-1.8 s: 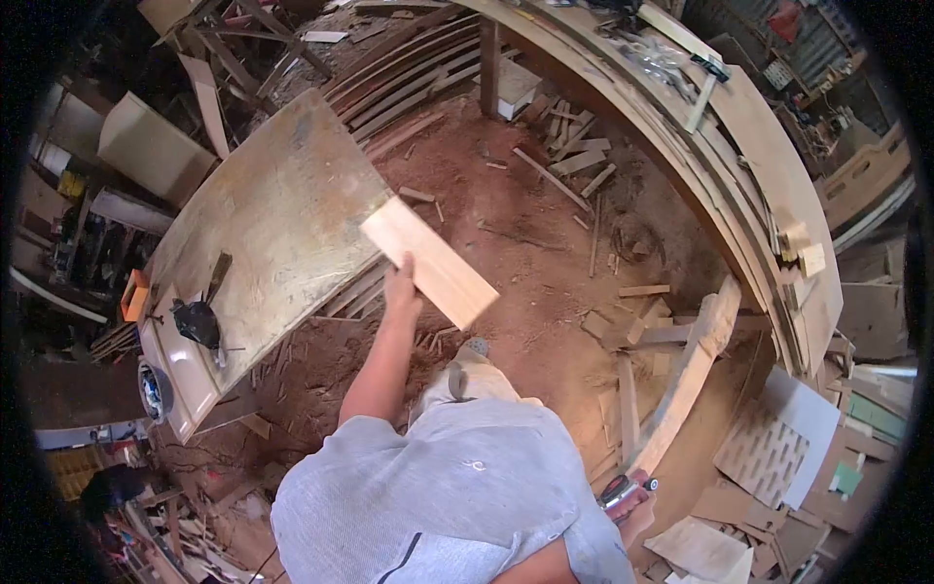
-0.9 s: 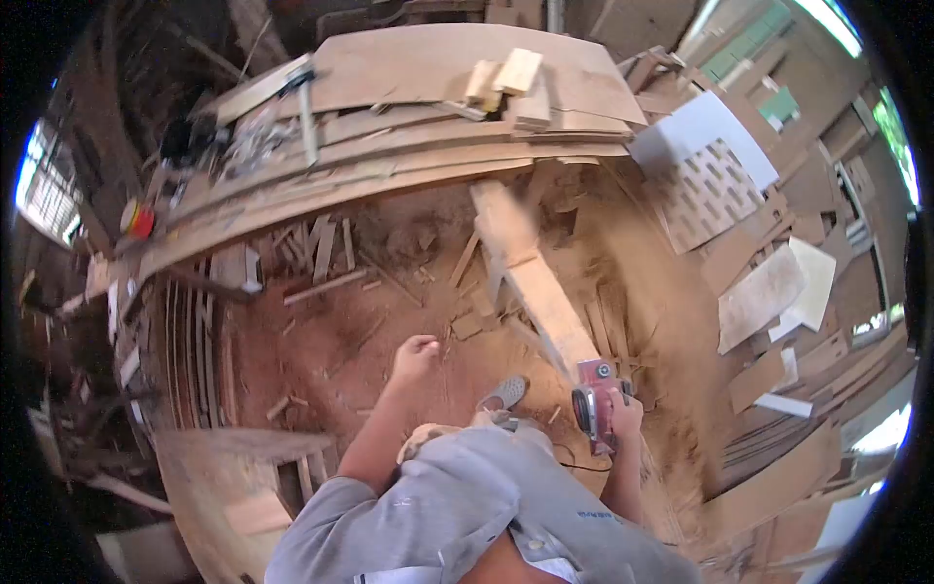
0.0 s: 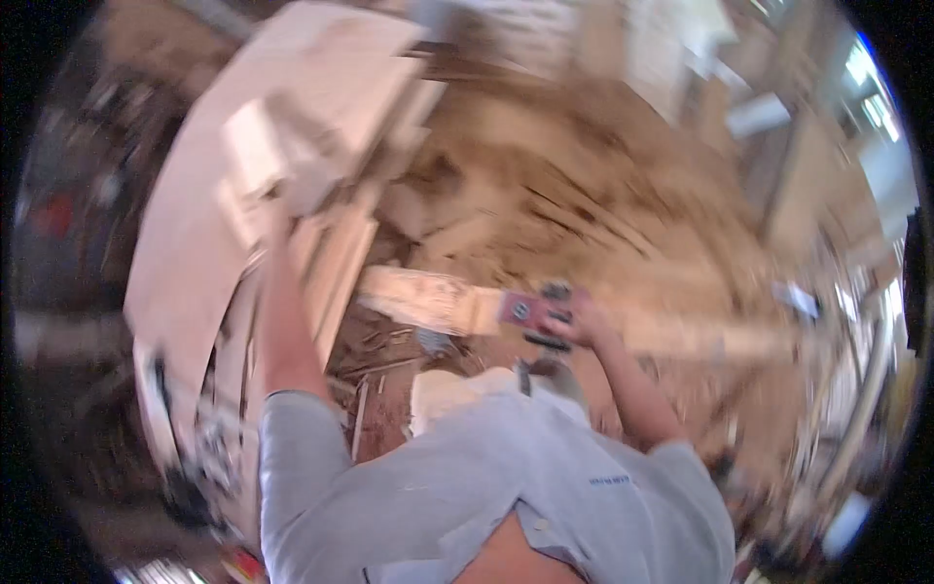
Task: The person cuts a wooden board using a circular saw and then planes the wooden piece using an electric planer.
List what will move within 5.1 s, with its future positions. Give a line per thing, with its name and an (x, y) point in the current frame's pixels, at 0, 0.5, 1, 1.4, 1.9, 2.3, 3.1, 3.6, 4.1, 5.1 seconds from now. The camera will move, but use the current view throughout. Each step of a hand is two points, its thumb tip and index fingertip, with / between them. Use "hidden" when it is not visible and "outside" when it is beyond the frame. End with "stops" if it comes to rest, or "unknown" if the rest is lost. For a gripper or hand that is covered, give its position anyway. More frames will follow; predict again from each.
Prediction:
red electric planer: (540, 314) (546, 313) (663, 338) (712, 343) (710, 344) (684, 345) (590, 333) (682, 335) (620, 330) (666, 336)
short pale wooden board: (255, 146) (256, 139) (561, 320) (607, 337) (606, 332) (595, 327) (606, 344) (592, 325) stops
left hand: (284, 183)/(245, 191) (272, 170)/(240, 168) (536, 372)/(523, 321) (568, 343)/(585, 307) (561, 354)/(545, 329) (552, 346)/(544, 340) stops
right hand: (546, 326)/(548, 308) (544, 324)/(560, 318) (672, 348)/(674, 343) (724, 354)/(722, 353) (720, 363)/(720, 349) (701, 360)/(697, 344) (598, 336)/(600, 324) (698, 344)/(694, 329) (636, 338)/(634, 326) (688, 346)/(680, 332)

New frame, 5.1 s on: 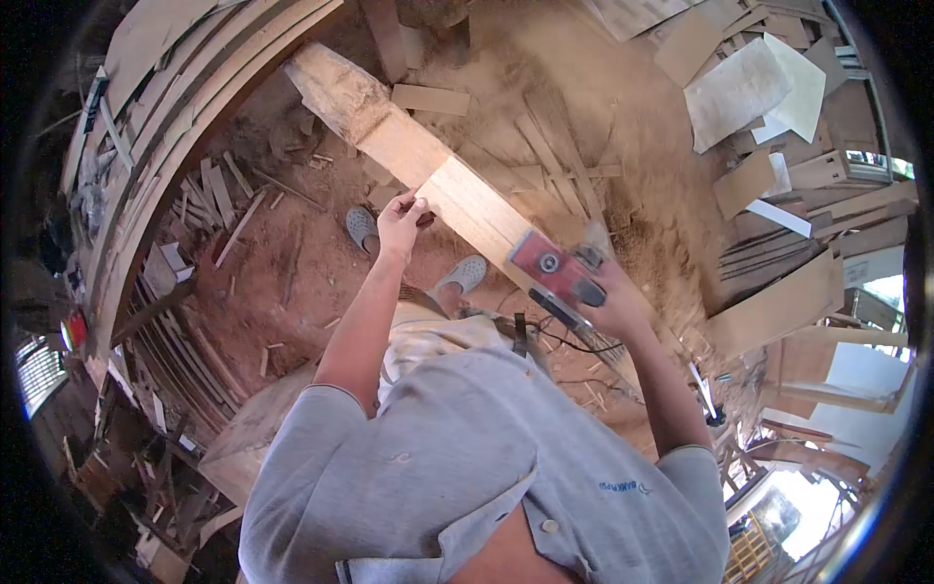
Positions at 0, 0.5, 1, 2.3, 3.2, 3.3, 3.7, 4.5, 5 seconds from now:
red electric planer: (562, 277) (464, 191) (515, 228) (626, 344) (625, 339) (626, 339) (626, 342) (609, 333) (546, 264)
short pale wooden board: (485, 219) (485, 240) (475, 217) (465, 205) (494, 209) (495, 208) (541, 230) (516, 238) (491, 220)
orange pencil: hidden hidden hidden (432, 273) (450, 273) (454, 273) (456, 225) (460, 165) hidden
left hand: (421, 199)/(419, 191) (412, 199)/(419, 195) (416, 197)/(420, 193) (443, 159)/(491, 152) (480, 148)/(538, 150) (487, 151)/(542, 152) (545, 192)/(551, 193) (445, 205)/(434, 187) (427, 203)/(427, 194)
right hand: (581, 306)/(581, 287) (468, 207)/(482, 198) (528, 252)/(532, 235) (631, 363)/(636, 355) (631, 360)/(639, 354) (632, 360)/(639, 354) (632, 356)/(641, 353) (626, 346)/(622, 344) (557, 273)/(559, 272)

